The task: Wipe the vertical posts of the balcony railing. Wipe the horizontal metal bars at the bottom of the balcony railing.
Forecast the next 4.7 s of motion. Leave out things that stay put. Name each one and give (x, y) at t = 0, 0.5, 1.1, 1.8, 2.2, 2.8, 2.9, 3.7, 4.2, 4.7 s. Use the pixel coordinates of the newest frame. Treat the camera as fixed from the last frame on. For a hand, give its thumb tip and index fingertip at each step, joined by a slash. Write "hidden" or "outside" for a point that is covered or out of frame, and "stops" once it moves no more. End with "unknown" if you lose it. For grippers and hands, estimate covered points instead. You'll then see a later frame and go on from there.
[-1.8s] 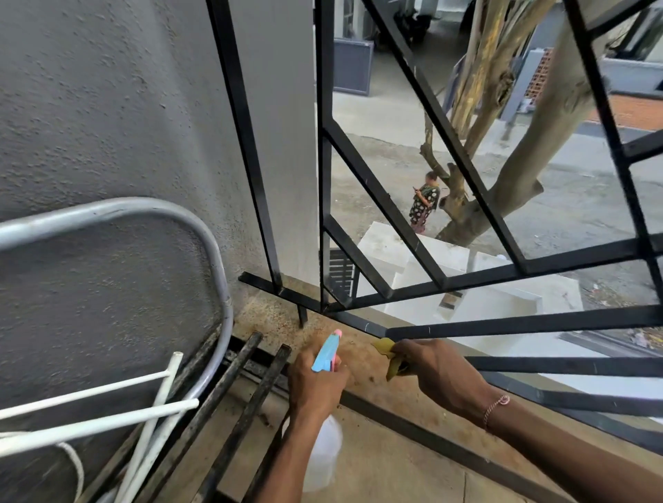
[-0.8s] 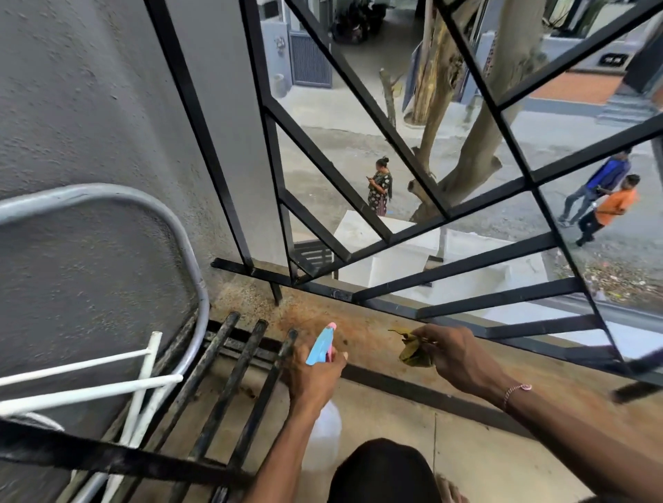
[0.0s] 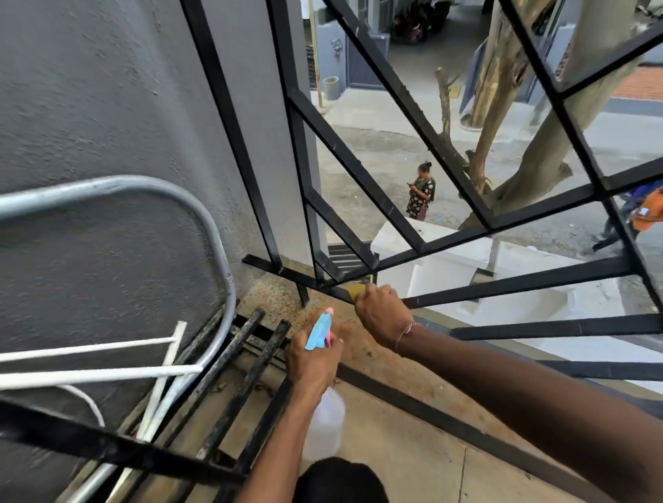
translucent spray bottle with blue and pink trigger: (321, 384) (306, 365) (347, 385) (440, 378) (411, 366) (355, 358) (362, 355) (386, 396) (379, 404) (379, 404)
olive-yellow cleaning cloth: (358, 292) (332, 292) (414, 288) (554, 254) (480, 275) (490, 307) (492, 314) (506, 362) (484, 384) (478, 377)
left hand: (337, 340)/(322, 338) (328, 326)/(308, 317) (368, 343)/(357, 334) (480, 330)/(464, 323) (449, 331)/(434, 316) (378, 317)/(358, 306) (386, 313)/(367, 304) (417, 370)/(392, 348) (416, 373)/(386, 353) (411, 371)/(387, 350)
right hand: (366, 305)/(367, 296) (347, 299)/(340, 282) (418, 309)/(414, 296) (569, 280)/(575, 266) (487, 294)/(488, 277) (368, 314)/(373, 294) (384, 308)/(387, 293) (518, 383)/(497, 356) (501, 382)/(481, 372) (493, 354)/(471, 364)

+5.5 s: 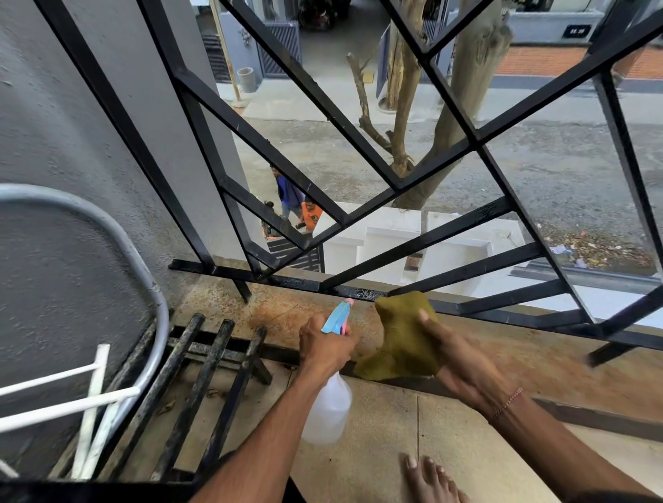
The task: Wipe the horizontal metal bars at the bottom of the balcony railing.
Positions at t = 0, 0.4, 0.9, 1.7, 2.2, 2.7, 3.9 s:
translucent spray bottle with blue and pink trigger: (330, 373) (328, 370) (324, 365) (338, 368) (386, 366) (400, 354) (373, 349)
olive-yellow cleaning cloth: (402, 337) (432, 287) (361, 292) (394, 293) (481, 371) (510, 365) (405, 280)
left hand: (358, 334)/(332, 322) (353, 335)/(339, 326) (347, 327)/(332, 319) (364, 329)/(343, 318) (424, 328)/(405, 310) (440, 319)/(424, 299) (405, 314)/(395, 308)
right hand: (421, 318)/(411, 319) (444, 284)/(436, 276) (354, 312)/(371, 283) (401, 320)/(397, 288) (507, 344)/(497, 343) (533, 352)/(524, 341) (406, 315)/(391, 286)

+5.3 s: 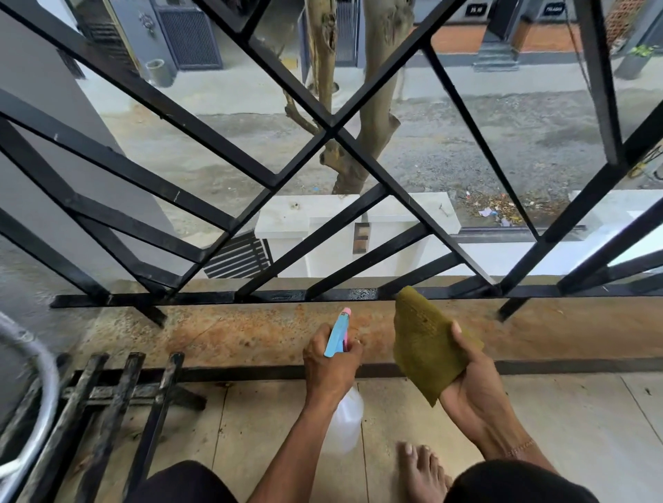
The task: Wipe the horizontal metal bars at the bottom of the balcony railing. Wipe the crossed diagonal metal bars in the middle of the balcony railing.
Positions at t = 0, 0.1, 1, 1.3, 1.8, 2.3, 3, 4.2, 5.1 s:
translucent spray bottle with blue and pink trigger: (339, 383) (340, 382) (363, 379) (354, 376) (311, 383) (305, 378) (316, 366) (198, 323) (10, 262)
olive-yellow cleaning cloth: (427, 344) (435, 339) (474, 324) (435, 279) (374, 293) (355, 291) (399, 293) (289, 260) (89, 112)
left hand: (357, 339)/(347, 335) (357, 338)/(349, 335) (391, 339)/(374, 332) (376, 336)/(368, 336) (331, 341)/(326, 343) (329, 332)/(319, 333) (342, 322)/(332, 321) (212, 264)/(190, 262) (58, 186)/(13, 177)
right hand: (453, 329)/(441, 325) (462, 328)/(446, 320) (492, 314)/(487, 305) (414, 317)/(406, 318) (343, 324)/(361, 289) (364, 321)/(357, 286) (381, 317)/(387, 283) (312, 224)/(296, 231) (121, 85)/(96, 89)

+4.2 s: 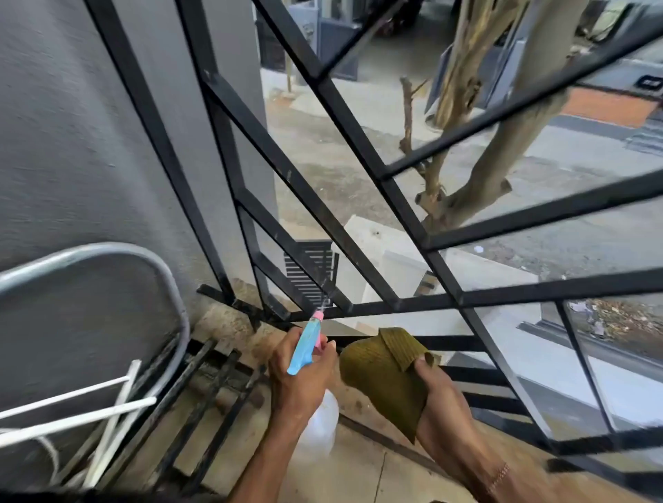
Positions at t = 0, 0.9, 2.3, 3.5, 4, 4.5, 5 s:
translucent spray bottle with blue and pink trigger: (310, 387) (260, 355) (220, 324) (200, 317) (215, 298) (192, 293) (201, 323)
olive-yellow cleaning cloth: (390, 376) (332, 299) (341, 289) (344, 294) (349, 314) (341, 279) (370, 278)
left hand: (330, 342)/(319, 340) (283, 298)/(266, 291) (255, 278)/(243, 267) (234, 260)/(223, 262) (261, 241)/(241, 231) (241, 232)/(211, 219) (257, 254)/(233, 243)
right hand: (415, 355)/(402, 357) (351, 281)/(338, 281) (321, 323)/(313, 324) (329, 328)/(321, 326) (360, 314)/(351, 305) (357, 279)/(348, 279) (381, 276)/(370, 285)

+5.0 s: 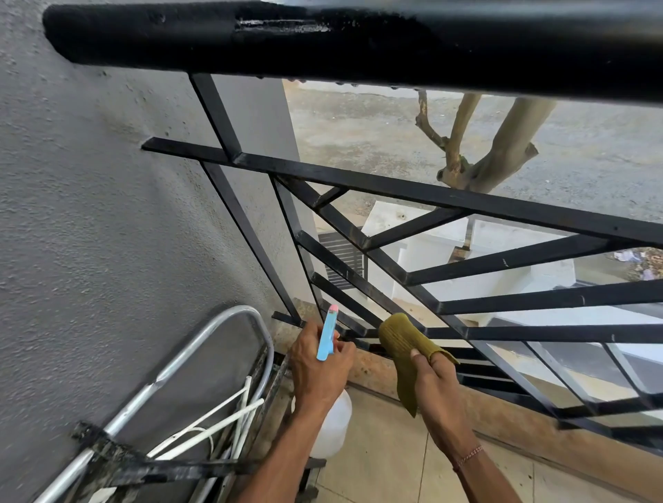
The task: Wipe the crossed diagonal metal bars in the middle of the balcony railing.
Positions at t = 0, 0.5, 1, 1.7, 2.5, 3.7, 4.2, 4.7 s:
translucent spray bottle with blue and pink trigger: (327, 384) (344, 401) (336, 388) (305, 372) (311, 372) (301, 365) (310, 356) (291, 354)
olive-yellow cleaning cloth: (407, 353) (430, 359) (381, 284) (352, 278) (399, 310) (390, 300) (342, 263) (338, 290)
left hand: (344, 340)/(333, 338) (368, 353)/(353, 350) (362, 351)/(348, 349) (319, 332)/(310, 340) (327, 333)/(321, 337) (313, 327)/(306, 331) (323, 326)/(315, 323) (305, 321)/(298, 318)
right hand: (413, 350)/(408, 359) (434, 358)/(429, 364) (370, 294)/(363, 306) (331, 293)/(337, 282) (381, 317)/(373, 329) (400, 285)/(393, 322) (334, 249)/(330, 272) (364, 283)/(332, 283)

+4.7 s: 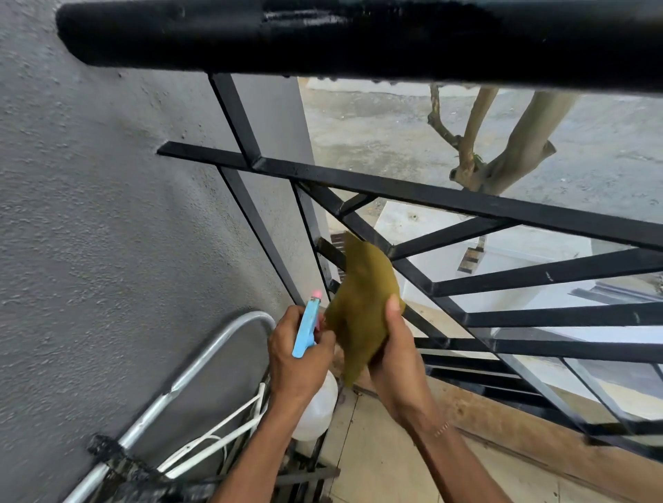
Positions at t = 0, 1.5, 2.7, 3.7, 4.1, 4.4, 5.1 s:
translucent spray bottle with blue and pink trigger: (311, 368) (334, 358) (411, 427) (469, 463) (487, 467) (473, 447) (435, 411)
olive-yellow cleaning cloth: (363, 303) (457, 330) (573, 423) (662, 476) outside (612, 386) (491, 334)
left hand: (325, 333)/(318, 330) (357, 313)/(341, 313) (440, 384)/(427, 377) (492, 421)/(484, 417) (514, 425)/(501, 416) (500, 407)/(484, 393) (448, 376)/(446, 376)
right hand: (390, 296)/(355, 296) (461, 321)/(462, 315) (591, 414)/(583, 404) outside outside (608, 382)/(601, 372) (464, 369)/(466, 333)

